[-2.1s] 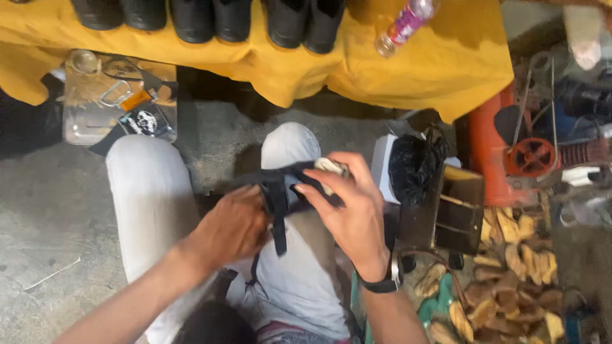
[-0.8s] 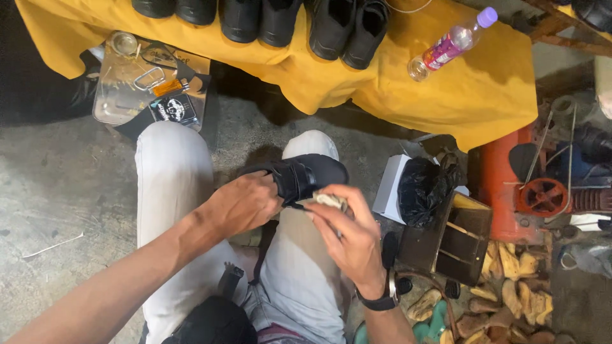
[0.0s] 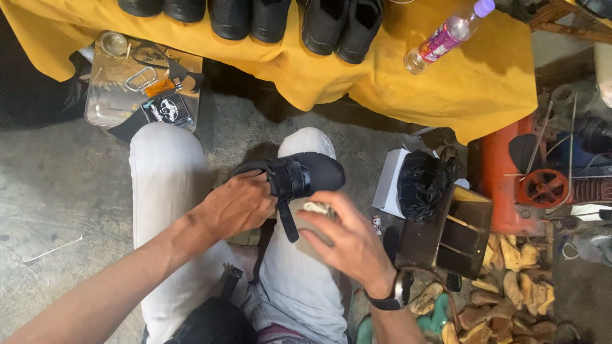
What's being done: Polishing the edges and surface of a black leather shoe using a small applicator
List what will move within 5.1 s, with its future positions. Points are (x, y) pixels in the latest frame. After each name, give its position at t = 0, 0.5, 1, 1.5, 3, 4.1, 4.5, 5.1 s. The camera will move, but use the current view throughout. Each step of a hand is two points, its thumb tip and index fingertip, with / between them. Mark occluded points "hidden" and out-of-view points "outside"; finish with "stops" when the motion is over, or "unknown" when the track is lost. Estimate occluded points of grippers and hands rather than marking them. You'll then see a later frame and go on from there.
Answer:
small cream-colored applicator: (318, 208) (324, 187) (325, 173) (320, 179) (304, 176) (304, 199) (300, 184) (300, 175)
left hand: (277, 201)/(256, 210) (276, 208)/(261, 218) (275, 196)/(268, 207) (283, 214)/(266, 218) (281, 212)/(270, 211) (281, 216)/(269, 218) (281, 214)/(268, 218) (279, 211)/(269, 217)
right hand: (305, 232)/(299, 219) (307, 201)/(305, 197) (302, 188)/(306, 180) (306, 191)/(300, 190) (296, 183)/(302, 171) (310, 206)/(300, 195) (306, 191)/(297, 178) (304, 180)/(297, 168)

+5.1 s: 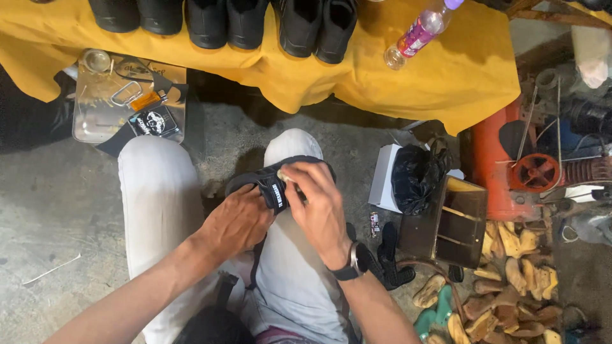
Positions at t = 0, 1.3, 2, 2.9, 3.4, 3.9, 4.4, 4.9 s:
black shoe with velcro strap: (273, 182) (283, 179) (278, 187) (295, 184) (296, 187) (293, 187) stops
small cream-colored applicator: (284, 176) (287, 213) (300, 188) (331, 166) (337, 167) (325, 175) (309, 177) (320, 168)
left hand: (270, 214)/(261, 220) (270, 210)/(263, 215) (274, 224)/(274, 229) (304, 243)/(275, 233) (314, 256)/(296, 221) (311, 257)/(278, 238) (281, 246)/(258, 219) (303, 250)/(278, 228)
right hand: (289, 180)/(281, 169) (288, 219)/(282, 208) (302, 189)/(295, 180) (333, 168)/(337, 160) (338, 170)/(336, 163) (329, 180)/(326, 173) (316, 184)/(309, 173) (325, 173)/(320, 165)

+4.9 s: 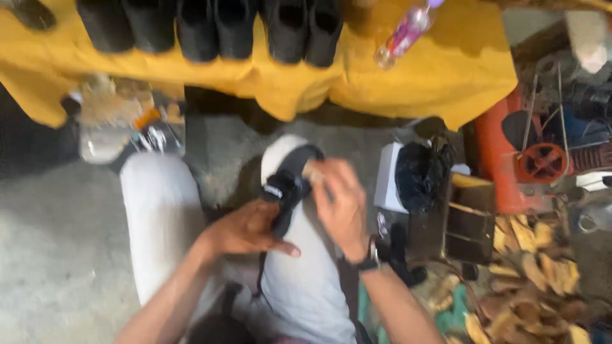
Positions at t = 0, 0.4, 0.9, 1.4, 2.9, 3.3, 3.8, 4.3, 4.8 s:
black shoe with velcro strap: (285, 188) (281, 191) (276, 189) (271, 185) (304, 210) (303, 209) (308, 205) (299, 212) (305, 197)
small cream-colored applicator: (311, 172) (300, 188) (292, 180) (260, 197) (321, 174) (318, 175) (357, 166) (307, 184) (283, 219)
left hand: (300, 254)/(276, 233) (274, 229)/(275, 220) (232, 150)/(300, 197) (236, 171)/(242, 206) (336, 268)/(327, 231) (336, 268)/(323, 233) (338, 267)/(322, 237) (308, 254)/(326, 240) (308, 242)/(321, 228)
right hand: (316, 177)/(311, 169) (305, 196)/(300, 184) (293, 187)/(286, 175) (269, 204)/(258, 195) (326, 179)/(318, 170) (319, 183)/(312, 170) (354, 171)/(352, 164) (316, 191)/(306, 187) (290, 220)/(279, 217)

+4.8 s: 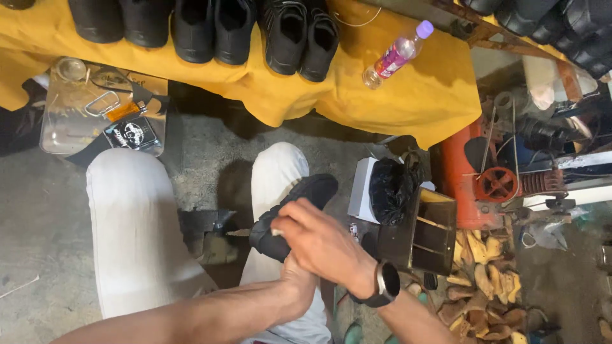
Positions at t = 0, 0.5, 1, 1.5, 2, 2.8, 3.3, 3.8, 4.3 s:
black shoe with velcro strap: (290, 205) (284, 219) (285, 217) (285, 213) (291, 194) (288, 196) (251, 163) (225, 157) (220, 154)
small cream-colored applicator: (277, 228) (302, 207) (312, 188) (337, 184) (331, 185) (308, 198) (287, 226) (267, 205) (256, 200)
left hand: (290, 251)/(304, 237) (314, 274)/(305, 248) (311, 273)/(303, 241) (310, 278)/(297, 248) (331, 269)/(291, 237) (271, 178)/(309, 199) (199, 213)/(219, 215) (186, 205)/(219, 216) (193, 205)/(221, 228)
right hand: (285, 230)/(274, 227) (313, 213)/(298, 209) (318, 188)/(306, 185) (339, 188)/(333, 176) (330, 189)/(324, 180) (305, 203)/(302, 193) (289, 227)/(280, 216) (271, 213)/(264, 201) (264, 206)/(259, 195)

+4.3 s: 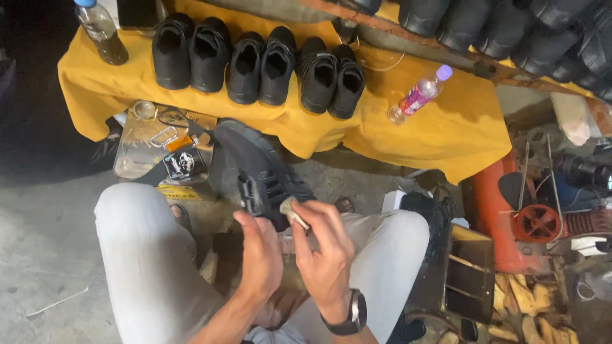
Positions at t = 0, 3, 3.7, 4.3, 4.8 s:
black shoe with velcro strap: (261, 175) (260, 178) (270, 191) (266, 189) (263, 192)
small cream-colored applicator: (293, 211) (295, 199) (304, 196) (301, 198) (293, 202)
left hand: (236, 218)/(257, 241) (227, 194)/(253, 219) (252, 220)/(275, 199) (273, 222)/(291, 193) (257, 218)/(280, 198)
right hand: (299, 217)/(295, 207) (294, 203)/(293, 199) (301, 196)/(303, 188) (295, 203)/(294, 192) (292, 207)/(292, 197)

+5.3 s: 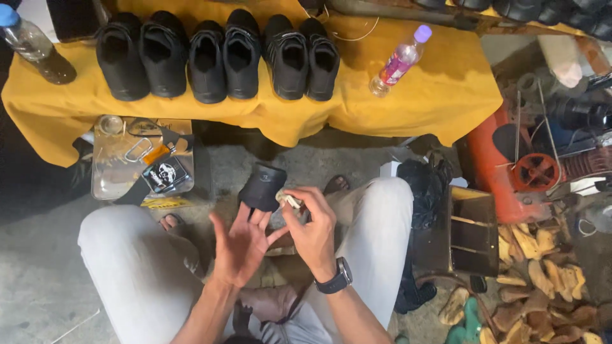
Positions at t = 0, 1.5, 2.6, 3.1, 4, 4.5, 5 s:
black shoe with velcro strap: (263, 187) (261, 189) (264, 192) (266, 187) (274, 191) (261, 190) (275, 202)
small cream-colored applicator: (288, 200) (284, 202) (290, 214) (282, 202) (288, 203) (283, 209) (282, 213)
left hand: (214, 215)/(264, 192) (207, 209)/(251, 188) (197, 211)/(254, 187) (203, 214)/(263, 188) (200, 213)/(264, 193) (282, 233)/(277, 210) (288, 247)/(277, 233)
right hand: (286, 202)/(284, 195) (281, 205)/(280, 197) (286, 217)/(282, 208) (282, 209)/(277, 199) (287, 206)/(286, 197) (285, 213)/(281, 204) (280, 218)/(274, 208)

